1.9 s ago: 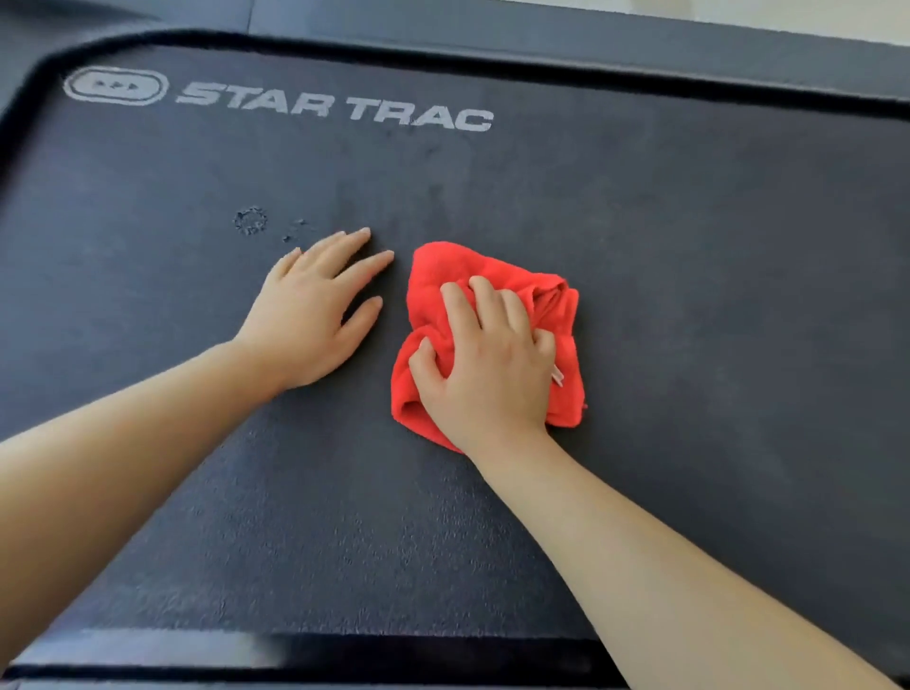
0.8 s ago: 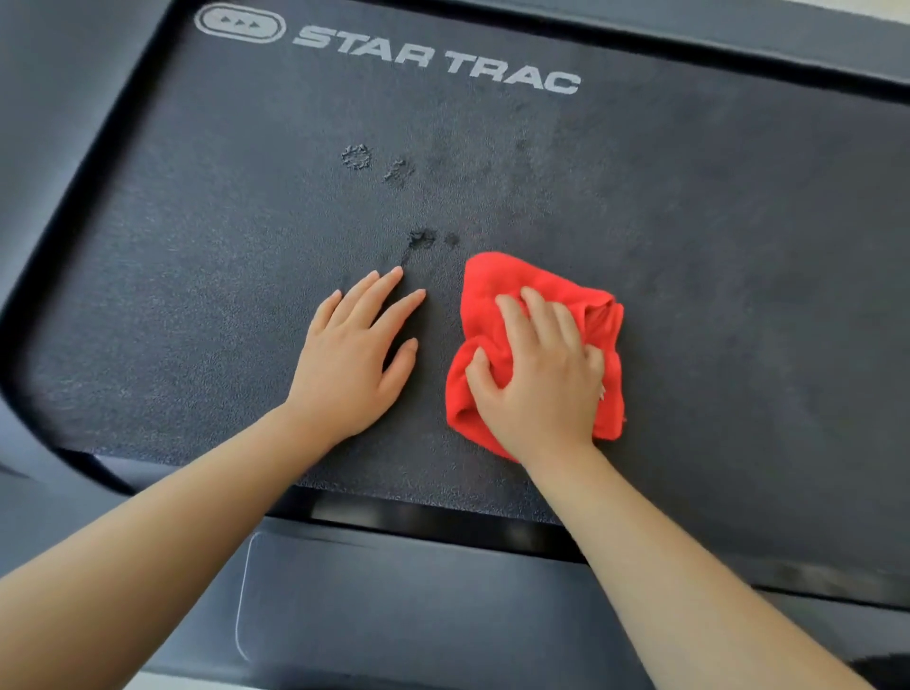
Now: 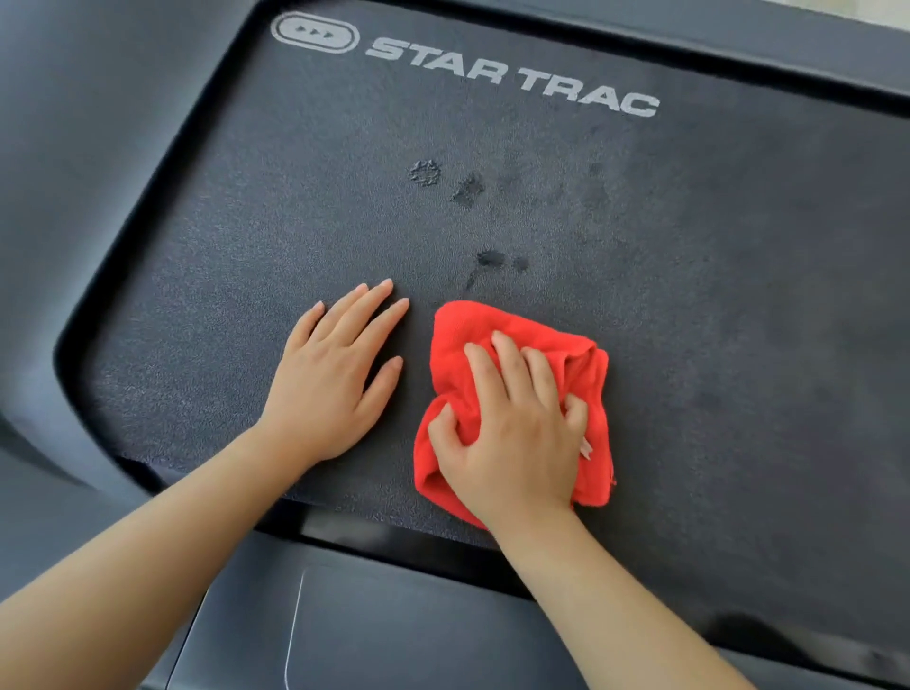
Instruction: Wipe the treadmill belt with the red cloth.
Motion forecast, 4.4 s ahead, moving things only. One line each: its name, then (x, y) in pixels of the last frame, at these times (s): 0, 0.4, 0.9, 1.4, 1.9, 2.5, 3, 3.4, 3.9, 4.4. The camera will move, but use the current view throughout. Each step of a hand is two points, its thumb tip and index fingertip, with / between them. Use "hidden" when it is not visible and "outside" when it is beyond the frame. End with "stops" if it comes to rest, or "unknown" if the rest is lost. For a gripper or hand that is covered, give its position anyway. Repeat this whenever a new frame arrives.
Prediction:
red cloth: (512, 410) (505, 326) (485, 282) (462, 198) (441, 145) (501, 221) (567, 146) (560, 83) (533, 189) (368, 218)
left hand: (396, 358)/(401, 301) (395, 361)/(401, 306) (364, 281)/(366, 231) (338, 170)/(329, 125) (338, 168)/(332, 126) (338, 167)/(333, 128) (445, 166)/(449, 129) (445, 166)/(449, 127) (440, 167)/(446, 128) (231, 155)/(247, 122)
right hand: (449, 408)/(473, 351) (447, 322)/(470, 273) (426, 275)/(448, 227) (401, 187)/(418, 144) (380, 132)/(396, 95) (450, 210)/(469, 170) (521, 118)/(544, 93) (514, 59)/(536, 38) (481, 169)/(502, 133) (299, 204)/(322, 166)

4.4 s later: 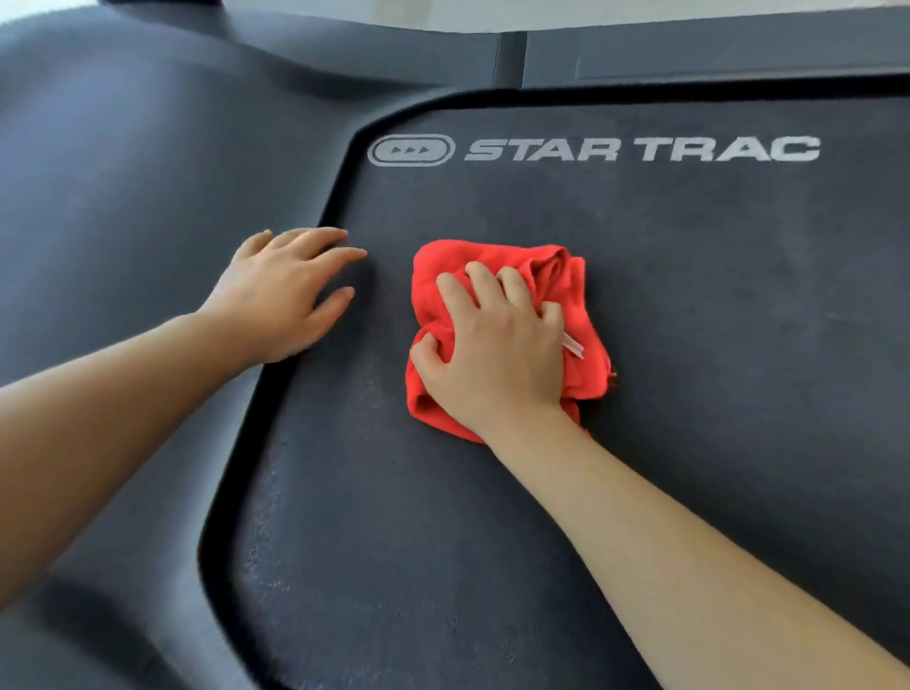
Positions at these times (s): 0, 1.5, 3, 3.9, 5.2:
red cloth: (505, 337) (409, 244) (561, 333) (383, 493) (346, 541)
left hand: (348, 291)/(359, 253) (302, 224)/(303, 186) (397, 245)/(396, 212) (229, 598)/(248, 537) (170, 552)/(202, 520)
right hand: (430, 335)/(446, 287) (348, 241)/(364, 212) (497, 325)/(509, 280) (301, 497)/(318, 436) (258, 559)/(276, 489)

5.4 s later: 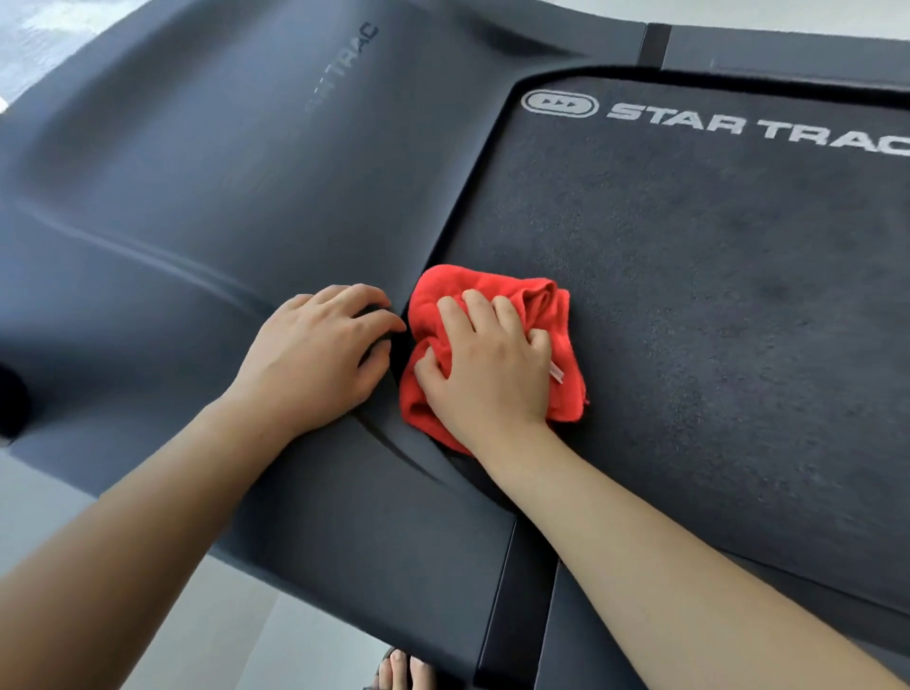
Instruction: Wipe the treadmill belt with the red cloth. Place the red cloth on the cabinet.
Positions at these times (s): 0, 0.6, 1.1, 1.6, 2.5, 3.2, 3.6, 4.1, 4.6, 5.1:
red cloth: (491, 356) (823, 462) outside outside hidden hidden hidden hidden hidden hidden
left hand: (380, 337)/(397, 327) (634, 385)/(647, 361) (789, 418)/(801, 389) (794, 419)/(803, 391) unknown
right hand: (431, 351)/(446, 309) (760, 420)/(773, 372) outside (909, 493)/outside unknown

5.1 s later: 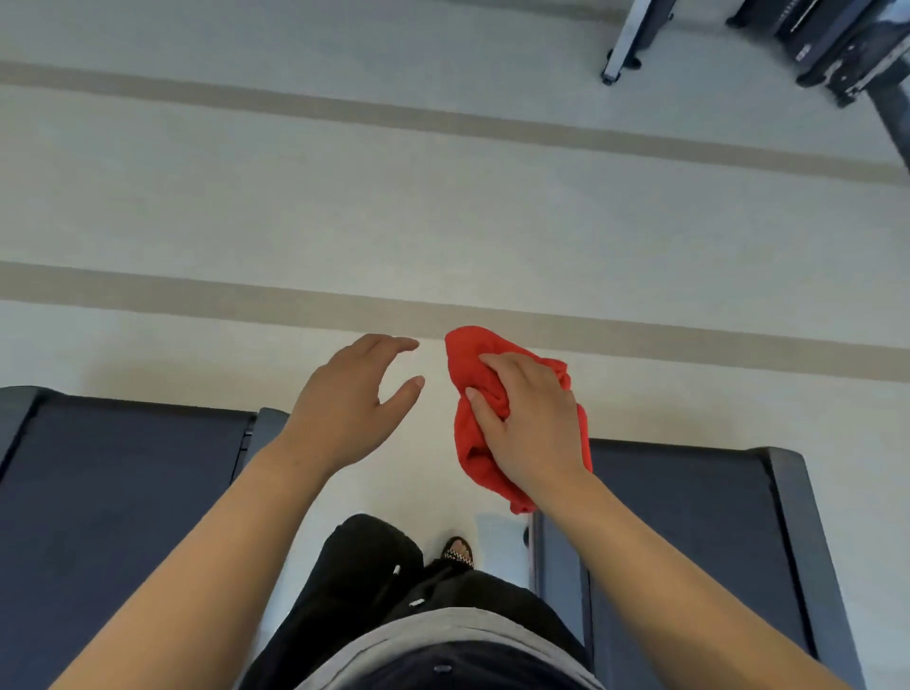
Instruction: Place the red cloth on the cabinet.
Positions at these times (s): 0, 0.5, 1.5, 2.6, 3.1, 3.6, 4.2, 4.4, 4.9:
red cloth: (512, 413) (335, 149) outside outside outside outside outside outside outside
left hand: (419, 375)/(417, 339) (236, 138)/(235, 124) outside outside outside outside outside outside outside
right hand: (475, 388)/(482, 357) (295, 127)/(302, 115) outside outside outside outside outside outside outside

